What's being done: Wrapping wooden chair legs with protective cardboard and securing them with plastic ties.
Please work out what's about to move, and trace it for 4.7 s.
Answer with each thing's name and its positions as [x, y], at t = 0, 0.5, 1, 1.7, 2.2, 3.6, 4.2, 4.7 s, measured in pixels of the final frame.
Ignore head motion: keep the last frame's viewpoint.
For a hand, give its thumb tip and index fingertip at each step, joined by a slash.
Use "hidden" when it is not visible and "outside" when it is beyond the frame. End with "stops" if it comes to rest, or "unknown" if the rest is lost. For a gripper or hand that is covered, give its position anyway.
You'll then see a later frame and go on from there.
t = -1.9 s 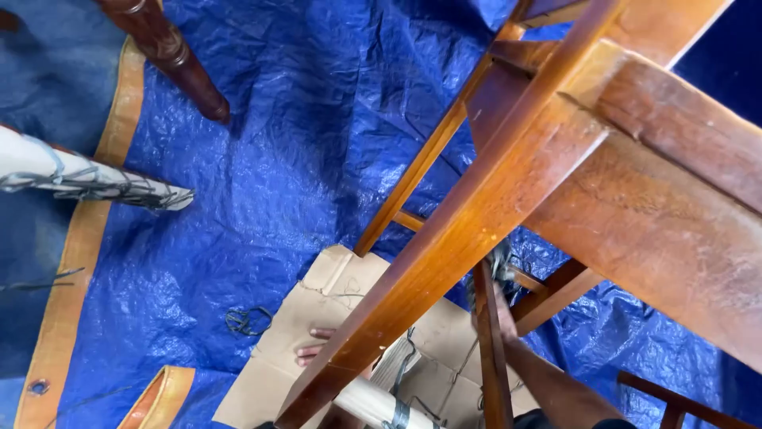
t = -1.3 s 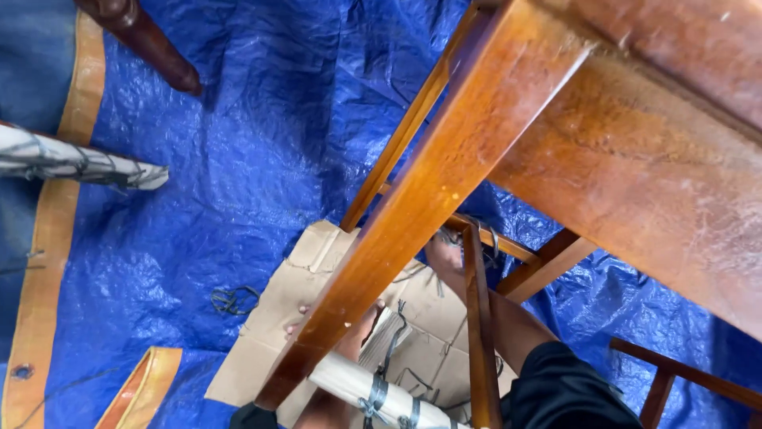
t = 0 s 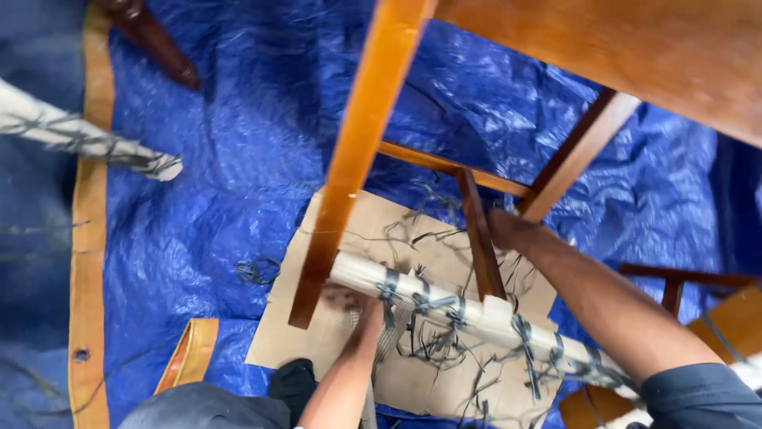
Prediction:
tangled pile of grey plastic ties: [476, 226] [542, 223] outside [485, 401] [508, 393] [500, 403] [485, 422] [497, 415]
left hand: [347, 258]/[316, 269] [449, 251]/[445, 234] [421, 264]/[412, 238] [473, 398]/[487, 363] outside/[504, 401] outside/[461, 421] [413, 428]/[415, 402] [404, 422]/[405, 409]
right hand: [482, 226]/[475, 212] [585, 255]/[569, 244] outside [492, 413]/[495, 392] [563, 380]/[572, 375] [565, 416]/[564, 406] [507, 427]/[500, 412] [462, 427]/[461, 411]

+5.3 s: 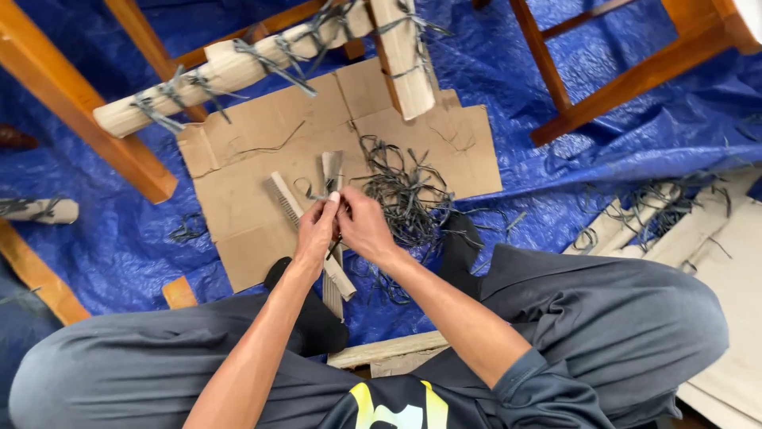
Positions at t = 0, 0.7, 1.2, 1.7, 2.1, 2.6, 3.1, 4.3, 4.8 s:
small bunch of grey plastic ties: [657, 209] [657, 209] [657, 209] [657, 209] [657, 209] [657, 209] [728, 218] hidden hidden
single grey plastic tie: [324, 197] [331, 199] [332, 200] [323, 199] [310, 244] [318, 244] [326, 247] [322, 242] hidden
long wide corrugated cardboard strip: [697, 229] [697, 229] [697, 229] [697, 229] [697, 229] [697, 229] [697, 229] [730, 237] [684, 217]
wide corrugated cardboard strip: hidden hidden hidden hidden outside outside outside [713, 274] outside
left hand: [336, 196]/[344, 214] [325, 190]/[332, 186] [337, 202]/[341, 192] [320, 214]/[323, 204] [315, 250]/[317, 243] [324, 254]/[325, 246] [330, 255]/[331, 249] [324, 256]/[320, 241] [458, 221]/[455, 213]
right hand: [340, 200]/[342, 199] [360, 220]/[364, 222] [351, 225]/[356, 208] [424, 199]/[427, 186] [704, 204]/[719, 189] [677, 269]/[721, 256] [702, 225]/[711, 221] [675, 262]/[693, 263] [560, 271]/[568, 264]

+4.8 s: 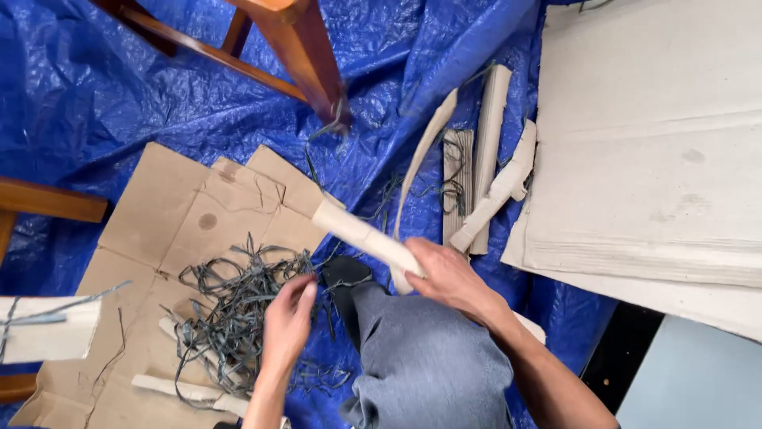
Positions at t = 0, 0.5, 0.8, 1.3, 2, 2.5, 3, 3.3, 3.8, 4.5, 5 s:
long wide corrugated cardboard strip: [419, 161] [416, 167] [388, 128] [366, 101] [76, 282] [54, 291] [26, 282] [111, 362] [243, 267] [83, 342] [169, 311]
wide corrugated cardboard strip: [405, 256] [401, 257] [543, 204] [475, 200] outside outside outside outside [214, 279] outside [27, 423]
short notched cardboard strip: [500, 188] [500, 188] [500, 188] [513, 156] hidden outside outside outside [157, 409] outside outside
left hand: [310, 286]/[309, 274] [403, 219]/[407, 208] [394, 210]/[387, 188] [347, 234]/[339, 215] [237, 300]/[222, 271] [187, 298]/[210, 269] [179, 283]/[197, 262] [215, 276]/[233, 268] [231, 343]/[238, 332] [211, 300]/[229, 281] [249, 313]/[252, 303]
right hand: [408, 263]/[412, 248] [438, 289]/[438, 286] [531, 199]/[533, 197] [471, 189]/[479, 185] [324, 281]/[311, 258] [265, 324]/[259, 323] [258, 279]/[256, 276] [230, 274]/[250, 265] [263, 188]/[268, 177] [222, 293]/[215, 281] [460, 175]/[487, 156]

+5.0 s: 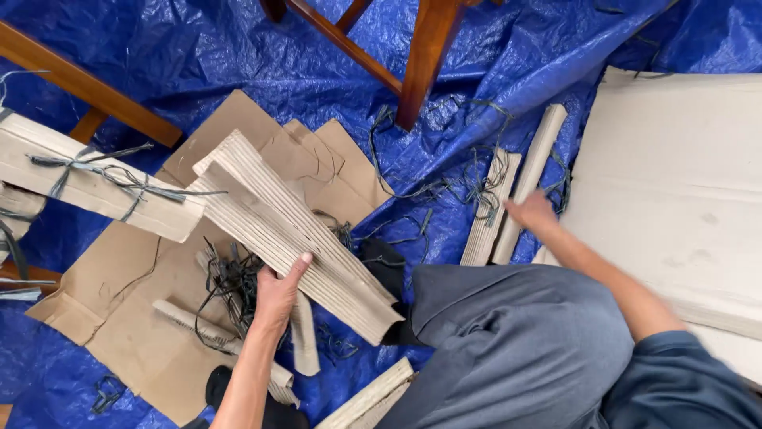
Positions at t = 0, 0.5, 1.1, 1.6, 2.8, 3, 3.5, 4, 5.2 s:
long wide corrugated cardboard strip: [292, 220] [297, 241] [145, 350] [185, 339] [269, 371] [262, 360] [249, 359] [129, 369] [135, 344]
wide corrugated cardboard strip: [298, 256] [292, 273] [188, 329] [230, 356] [287, 378] [283, 374] [268, 374] [150, 350] [163, 344]
short notched cardboard strip: [302, 334] [302, 334] [302, 334] [302, 334] [302, 334] [302, 334] [302, 334] hidden [15, 392]
flat ribbed cardboard strip: [491, 209] [521, 167] [197, 306] [225, 372] [284, 399] [282, 393] [272, 381] [148, 341] [152, 349]
long folded cardboard strip: [530, 179] [614, 90] [264, 195] [165, 201] [96, 212] [163, 201] [402, 173] [187, 221] [126, 389]
left hand: [306, 254]/[301, 246] [292, 302]/[281, 283] [197, 359]/[202, 340] [241, 367]/[244, 335] [289, 396]/[295, 362] [286, 397]/[294, 361] [274, 387]/[278, 353] [199, 370]/[201, 346] [153, 379]/[173, 341]
right hand: [504, 195]/[531, 187] [504, 196]/[533, 173] [265, 325]/[269, 278] [248, 325]/[259, 293] [234, 272]/[252, 246] [247, 251]/[266, 231] [373, 114]/[388, 112] [274, 246]/[296, 235] [234, 369]/[233, 351]

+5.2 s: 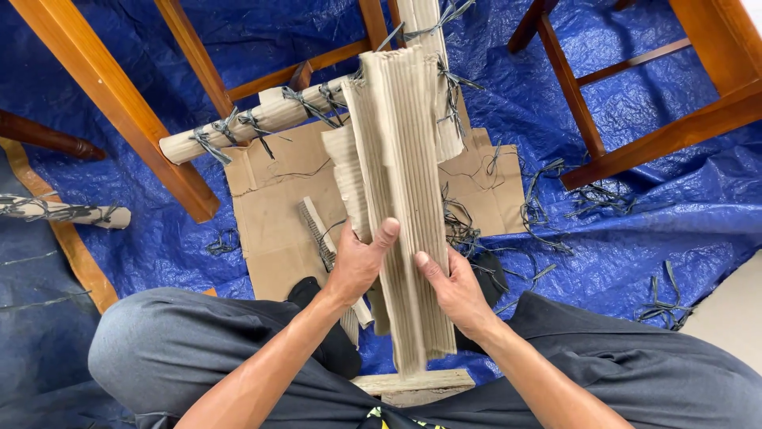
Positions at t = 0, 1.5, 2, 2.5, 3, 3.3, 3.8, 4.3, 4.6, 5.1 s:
long wide corrugated cardboard strip: [375, 197] [434, 166] [508, 155] [497, 178] [487, 198] [476, 205] [484, 197] [475, 221] [440, 261] [449, 258]
wide corrugated cardboard strip: [391, 209] [439, 166] [515, 155] [505, 178] [495, 198] [484, 206] [488, 198] [482, 222] [445, 261] [455, 261]
short notched cardboard strip: [345, 173] [400, 273] stops
flat ribbed cardboard strip: [411, 203] [443, 165] [521, 155] [510, 178] [501, 199] [490, 206] [493, 198] [486, 222] [450, 262] [460, 263]
long folded cardboard strip: [399, 214] [461, 158] [533, 154] [519, 178] [509, 199] [498, 207] [498, 198] [493, 222] [454, 262] [464, 265]
narrow notched cardboard strip: [324, 244] [324, 244] [338, 246] [328, 304] [272, 357] [358, 281] [484, 219] [431, 248] [496, 226] [507, 231]
creased corrugated cardboard strip: [349, 322] [349, 322] [365, 241] [356, 313] [336, 347] [402, 253] [467, 218] [490, 217] [452, 260] [470, 260]
left hand: [394, 223]/[396, 211] [362, 248]/[369, 245] [364, 283]/[350, 278] [350, 293]/[336, 288] [239, 415]/[256, 357] [352, 317]/[334, 287] [433, 276]/[417, 238] [405, 258]/[419, 248] [439, 310]/[447, 282] [437, 286]/[430, 277]
right hand: [420, 257]/[415, 246] [437, 230]/[445, 215] [479, 214]/[494, 195] [480, 220]/[490, 197] [479, 227]/[488, 205] [468, 237]/[478, 213] [447, 247]/[453, 219] [460, 255]/[465, 227] [445, 274]/[447, 253] [442, 284]/[445, 258]

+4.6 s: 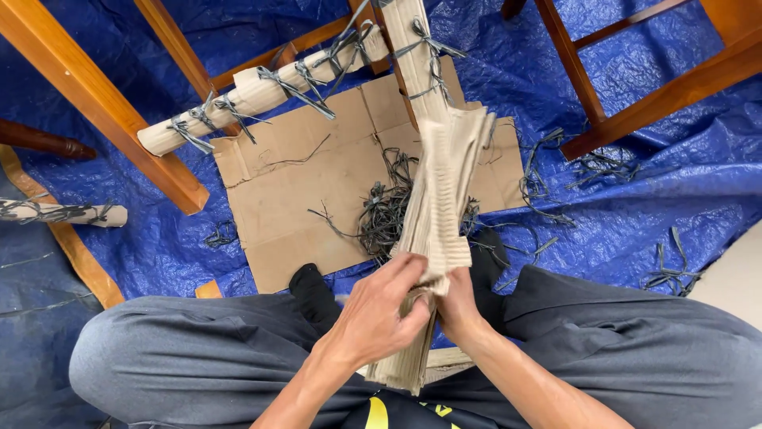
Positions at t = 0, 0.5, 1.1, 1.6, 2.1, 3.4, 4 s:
long wide corrugated cardboard strip: [426, 244] [435, 241] [494, 194] [547, 182] [518, 134] [407, 234] [403, 189]
wide corrugated cardboard strip: [431, 244] [441, 243] [500, 196] [554, 185] [524, 134] [411, 234] [407, 188]
short notched cardboard strip: [377, 260] [377, 260] [377, 260] [408, 252] [336, 260] [410, 273] [391, 191]
flat ribbed cardboard strip: [436, 244] [445, 245] [505, 199] [559, 188] [529, 134] [414, 235] [410, 187]
long folded cardboard strip: [441, 244] [450, 247] [509, 200] [563, 190] [536, 135] [418, 235] [414, 187]
narrow notched cardboard strip: [445, 209] [455, 211] [513, 171] [569, 166] [502, 128] [381, 144] [366, 81]
creased corrugated cardboard strip: [429, 244] [443, 243] [502, 194] [557, 183] [520, 134] [406, 237] [399, 190]
left hand: [420, 295]/[428, 267] [421, 270]/[414, 261] [452, 226]/[453, 190] [398, 271]/[387, 260] [340, 250]/[340, 246] [402, 203]/[419, 196] [421, 225]/[426, 202]
right hand: [431, 258]/[433, 236] [428, 267]/[430, 241] [479, 216]/[478, 197] [525, 200]/[529, 180] [506, 202]/[520, 189] [425, 233]/[410, 218] [451, 277]/[461, 210]

